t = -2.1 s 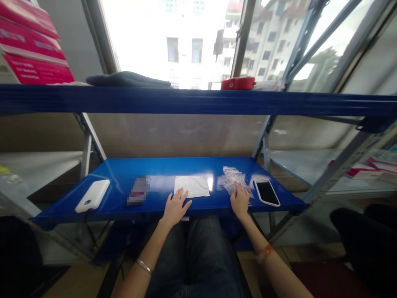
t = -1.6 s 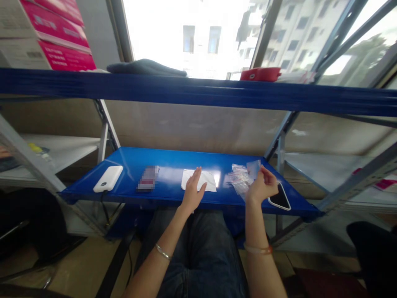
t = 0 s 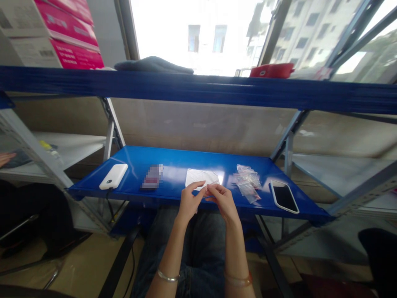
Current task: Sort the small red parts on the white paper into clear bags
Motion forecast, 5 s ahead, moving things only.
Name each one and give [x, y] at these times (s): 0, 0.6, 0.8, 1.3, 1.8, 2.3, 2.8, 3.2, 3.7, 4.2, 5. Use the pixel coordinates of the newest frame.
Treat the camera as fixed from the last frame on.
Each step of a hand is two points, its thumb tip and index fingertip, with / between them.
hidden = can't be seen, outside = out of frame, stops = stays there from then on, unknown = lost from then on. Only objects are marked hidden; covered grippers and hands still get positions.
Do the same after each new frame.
small clear zip bag: [204, 190] [205, 198] [205, 200] [197, 196] [201, 194] [202, 190] [209, 172] [203, 170] [203, 170] [204, 170] [196, 163]
left hand: [207, 187]/[207, 183] [206, 193]/[206, 198] [205, 191]/[204, 199] [195, 186]/[196, 187] [199, 191]/[203, 184] [200, 191]/[206, 187] [200, 183]/[197, 172] [201, 184]/[199, 174] [198, 181]/[198, 173] [198, 177]/[198, 175] [191, 172]/[191, 173]
right hand: [208, 186]/[207, 190] [204, 187]/[206, 196] [204, 187]/[206, 198] [200, 189]/[201, 199] [200, 189]/[201, 197] [205, 185]/[201, 185] [203, 170]/[217, 166] [198, 176]/[214, 165] [198, 176]/[213, 165] [197, 174]/[211, 165] [203, 172]/[202, 174]

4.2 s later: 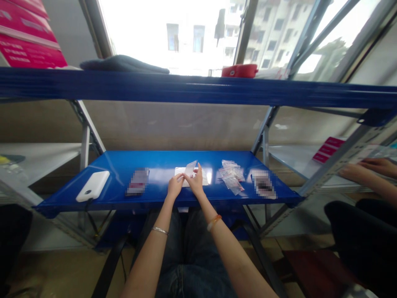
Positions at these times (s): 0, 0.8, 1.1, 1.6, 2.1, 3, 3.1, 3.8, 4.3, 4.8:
small clear zip bag: [191, 169] [182, 163] [180, 164] [182, 164] [181, 165] [179, 166] [178, 166] [156, 172] stops
left hand: [185, 177]/[186, 174] [178, 172]/[178, 174] [180, 173]/[179, 174] [181, 173]/[180, 174] [181, 174]/[181, 176] [182, 175]/[182, 177] [179, 174]/[180, 177] [152, 177]/[155, 175] [161, 178]/[167, 175] [178, 187]/[185, 180]
right hand: [184, 174]/[198, 163] [190, 171]/[189, 173] [190, 172]/[189, 173] [188, 172]/[187, 175] [186, 173]/[185, 176] [184, 176]/[184, 177] [184, 175]/[182, 177] [160, 182]/[159, 178] [182, 171]/[178, 167] [230, 182]/[228, 180]

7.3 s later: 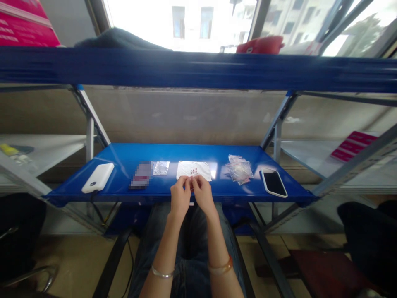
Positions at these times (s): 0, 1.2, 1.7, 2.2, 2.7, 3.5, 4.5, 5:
small clear zip bag: [191, 184] [186, 184] [190, 179] [193, 184] [191, 183] [195, 175] [197, 161] [197, 158]
left hand: [190, 179]/[192, 180] [183, 181]/[187, 178] [188, 182]/[189, 174] [190, 185]/[196, 179] [187, 184]/[191, 177] [186, 175]/[191, 169] [192, 168]/[195, 161] [192, 163]/[195, 156]
right hand: [192, 177]/[190, 184] [187, 180]/[187, 187] [193, 173]/[190, 178] [195, 175]/[189, 175] [192, 177]/[186, 177] [185, 174]/[201, 166] [190, 160]/[202, 149] [191, 154]/[195, 147]

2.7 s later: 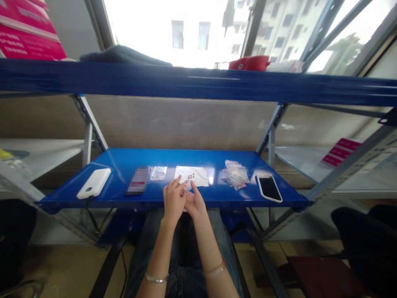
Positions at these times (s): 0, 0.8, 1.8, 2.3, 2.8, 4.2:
small clear zip bag: [188, 188] [192, 180] [194, 166] [194, 163] [194, 165] [208, 176]
bunch of small red parts: hidden [180, 188] hidden hidden hidden [187, 177]
left hand: [184, 189]/[188, 182] [184, 180]/[188, 174] [190, 173]/[193, 166] [189, 168]/[192, 161] [185, 172]/[190, 164] [187, 164]/[188, 173]
right hand: [190, 182]/[183, 182] [182, 179]/[198, 171] [188, 165]/[199, 154] [188, 159]/[192, 152] [187, 166]/[189, 162] [207, 170]/[207, 169]

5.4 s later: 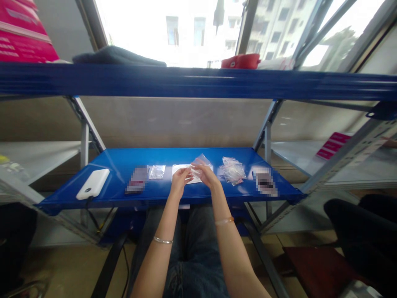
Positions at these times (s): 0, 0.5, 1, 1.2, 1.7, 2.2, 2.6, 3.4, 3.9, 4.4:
small clear zip bag: [201, 163] [187, 174] [183, 189] [182, 191] [182, 197] [183, 179] [189, 168] [189, 176] [189, 180] [188, 180]
left hand: [192, 168]/[189, 171] [182, 176]/[182, 174] [175, 174]/[176, 173] [178, 175]/[178, 175] [181, 178]/[180, 179] [176, 174]/[178, 174] [182, 179]/[181, 179] [186, 179]/[186, 180] [187, 181]/[187, 181] [188, 181]/[189, 181]
right hand: [195, 167]/[196, 159] [192, 176]/[191, 173] [196, 185]/[194, 184] [191, 190]/[189, 193] [191, 192]/[192, 196] [194, 186]/[192, 188] [196, 179]/[195, 180] [196, 178]/[195, 179] [194, 180]/[192, 181] [191, 182]/[189, 181]

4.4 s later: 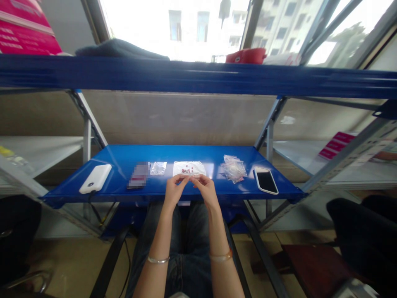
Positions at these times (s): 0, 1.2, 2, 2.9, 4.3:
small clear zip bag: [190, 175] [158, 169] stops
small clear zip bag: hidden hidden [227, 169] [233, 166] [191, 183]
left hand: [190, 177]/[190, 177] [154, 174]/[153, 160] [175, 178]/[177, 173] [185, 173]/[186, 169] [191, 180]/[191, 178]
right hand: [192, 178]/[191, 177] [164, 175]/[161, 173] [219, 167]/[221, 163] [229, 169]/[229, 167] [192, 177]/[191, 180]

